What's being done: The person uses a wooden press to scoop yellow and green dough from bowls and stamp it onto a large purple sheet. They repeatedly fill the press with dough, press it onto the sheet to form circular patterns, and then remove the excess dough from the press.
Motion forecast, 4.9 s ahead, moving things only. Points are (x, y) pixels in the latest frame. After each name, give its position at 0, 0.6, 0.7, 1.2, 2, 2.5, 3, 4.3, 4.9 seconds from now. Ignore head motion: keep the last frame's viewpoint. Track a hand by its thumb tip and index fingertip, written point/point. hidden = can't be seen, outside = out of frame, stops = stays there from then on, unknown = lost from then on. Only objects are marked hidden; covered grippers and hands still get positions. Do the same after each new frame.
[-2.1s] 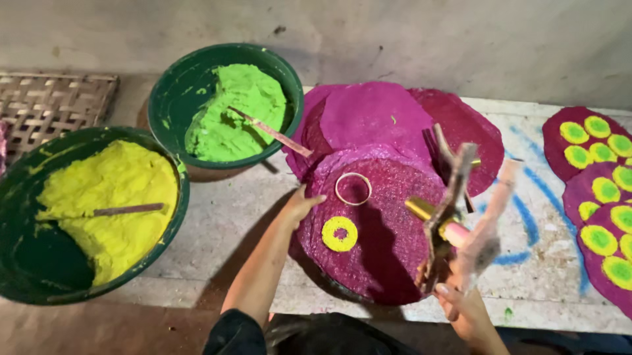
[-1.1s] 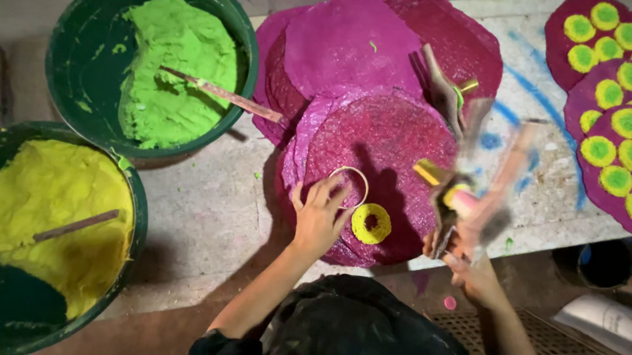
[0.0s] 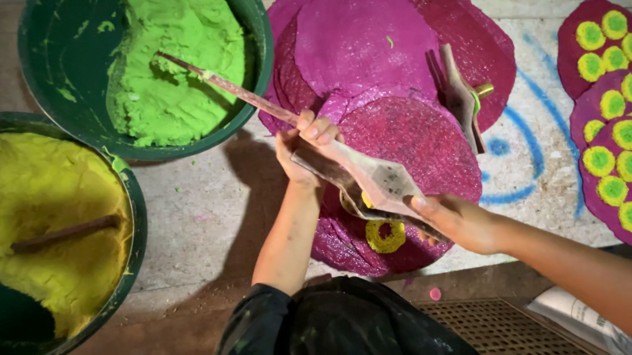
wooden dough press with brass barrel: (373, 185) (373, 177) (372, 178) (477, 184) (524, 202) (500, 191) (478, 188) (371, 157) (368, 146)
small white ring mold: hidden (360, 199) (360, 199) (357, 198) (383, 165) (383, 165) (362, 166) (352, 174) (352, 174)
knife with pinkish handle for green dough: (232, 89) (232, 89) (232, 89) (232, 89) (232, 89) (190, 115) (160, 135) stops
left hand: (282, 133)/(301, 132) (285, 112)/(312, 117) (281, 116)/(309, 122) (360, 206)/(354, 146) (329, 133)/(319, 101) (288, 143)/(238, 119) (352, 184)/(349, 179) (266, 96)/(297, 112) (278, 89)/(301, 105)
right hand: (415, 199)/(417, 230) (411, 195)/(412, 217) (408, 200)/(410, 226) (527, 216)/(485, 232) (581, 265)/(504, 222) (547, 249)/(481, 218) (527, 241)/(458, 214) (408, 166)/(422, 197) (402, 158)/(408, 162)

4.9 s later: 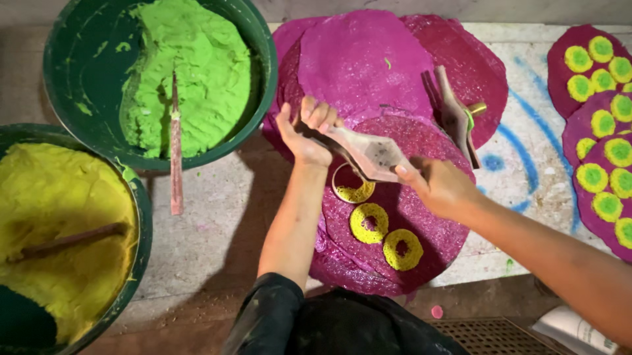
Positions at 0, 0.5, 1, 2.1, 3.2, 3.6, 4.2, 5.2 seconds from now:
wooden dough press with brass barrel: (367, 156) (380, 168) (484, 172) (371, 327) (8, 254) outside outside (73, 237)
small white ring mold: (353, 182) (353, 182) (358, 180) (371, 133) stops
knife with brown handle for yellow dough: (67, 243) (67, 243) (67, 243) (67, 243) (67, 243) (84, 192) (118, 219) (85, 238)
left hand: (284, 104)/(305, 119) (303, 124)/(319, 133) (353, 201)/(359, 151) (393, 343)/(415, 318) (49, 287)/(53, 272) outside outside (122, 254)/(75, 222)
right hand: (400, 167)/(406, 172) (422, 180)/(429, 199) (530, 224)/(477, 223) outside/(468, 313) (32, 193)/outside (121, 187)/(115, 181) (149, 208)/(119, 217) (94, 252)/(92, 244)

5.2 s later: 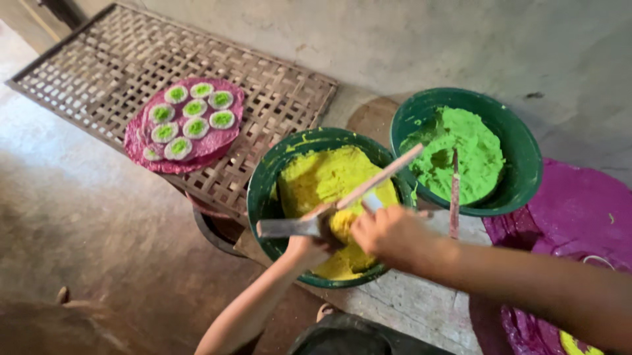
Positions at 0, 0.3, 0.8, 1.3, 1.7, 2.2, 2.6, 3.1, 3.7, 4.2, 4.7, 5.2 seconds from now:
wooden dough press with brass barrel: (331, 212) (321, 204) (304, 181) (306, 167) (264, 137) (412, 253) (466, 326) outside outside outside (580, 351) (575, 306)
small white ring mold: (597, 264) (597, 264) (597, 264) (597, 264) (597, 264) (597, 264) (597, 264) (597, 264) (597, 264) (532, 306) (545, 309) (545, 309)
round purple sheet with yellow dough rings: (578, 311) (578, 311) (578, 311) (578, 311) (578, 311) (578, 311) (578, 311) (575, 334) (592, 333) (581, 322) stops
knife with brown handle for yellow dough: (387, 219) (378, 218) (375, 193) (364, 198) (334, 228) (322, 229) (312, 229) stops
left hand: (347, 241)/(341, 204) (330, 226)/(326, 199) (317, 196)/(305, 172) (316, 191)/(309, 168) (281, 166)/(276, 149) (401, 279)/(401, 258) (462, 349)/(473, 330) (536, 249)/(539, 217) (483, 337)/(467, 275) (508, 329)/(525, 274) (549, 243)/(598, 254) (507, 221)/(521, 226)
right hand: (373, 230)/(371, 224) (430, 231)/(417, 222) (402, 214)/(385, 188) (374, 215)/(370, 196) (358, 242)/(350, 209) (470, 268)/(483, 214) (499, 345)/(521, 299) outside outside outside outside (624, 341)/outside

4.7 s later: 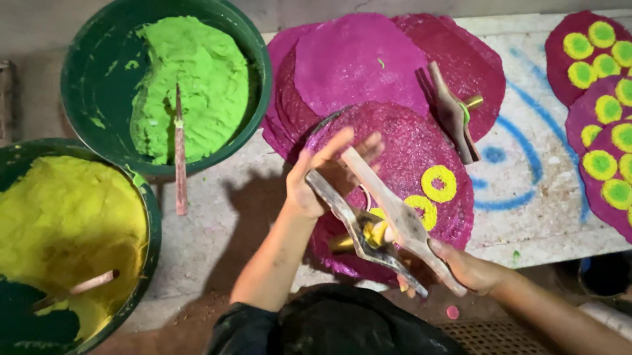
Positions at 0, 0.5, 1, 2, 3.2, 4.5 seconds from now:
wooden dough press with brass barrel: (380, 227) (364, 189) (372, 184) (473, 183) (350, 149) (467, 145)
small white ring mold: (357, 200) (357, 200) (357, 200) (354, 208) (345, 168) (347, 161)
left hand: (300, 159)/(350, 137) (276, 144)/(291, 142) (291, 141)/(308, 141) (353, 234)/(353, 177) (266, 98)/(290, 110) (361, 174)/(335, 132)
right hand: (430, 241)/(397, 261) (407, 194)/(407, 233) (409, 195)/(419, 222) (534, 219)/(470, 217) (382, 160)/(396, 189) (504, 178)/(472, 198)

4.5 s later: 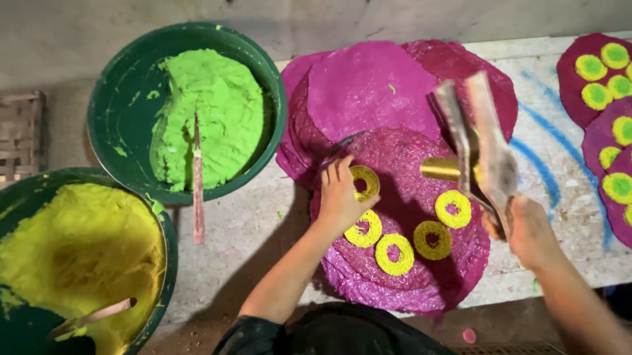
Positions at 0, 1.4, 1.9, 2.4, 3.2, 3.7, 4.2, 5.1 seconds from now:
wooden dough press with brass barrel: (479, 168) (553, 262) (556, 262) (543, 263) (529, 257) (533, 261) (532, 264) (469, 252)
small white ring mold: (360, 184) (414, 217) stops
left hand: (375, 197)/(349, 156) (392, 209)/(399, 197) (392, 204)/(394, 197) (405, 197)/(403, 196) (344, 184)/(343, 183) (339, 196)/(348, 181) (352, 201)/(362, 193) (388, 266)/(400, 238)
right hand: (519, 200)/(488, 219) (586, 320)/(525, 299) (589, 322)/(526, 295) (576, 315)/(517, 293) (558, 307)/(505, 297) (568, 314)/(511, 298) (564, 316)/(511, 302) (480, 325)/(473, 301)

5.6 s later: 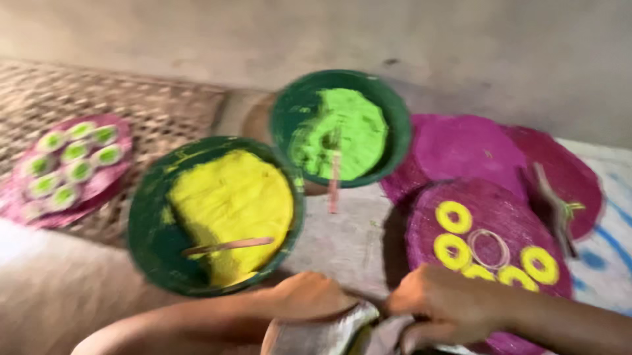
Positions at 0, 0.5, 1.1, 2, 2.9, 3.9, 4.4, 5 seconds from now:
wooden dough press with brass barrel: (346, 335) (209, 284) (151, 210) (160, 200) (219, 207) (204, 203) (167, 182) (159, 177)
knife with brown handle for yellow dough: (227, 247) (227, 247) (232, 244) (268, 247) (255, 206) (251, 206) (243, 220) (252, 225)
left hand: (341, 331)/(345, 326) (174, 305)/(194, 290) (167, 230)/(163, 218) (181, 207)/(147, 183) (238, 227)/(221, 199) (220, 217)/(206, 189) (186, 197)/(160, 172) (174, 190)/(149, 175)
right hand: outside/(407, 316) (294, 267)/(289, 258) (259, 247)/(245, 237) (286, 241)/(263, 246) (258, 215)/(250, 211) (258, 204)/(250, 202) (252, 229)/(241, 213) (261, 235)/(255, 223)

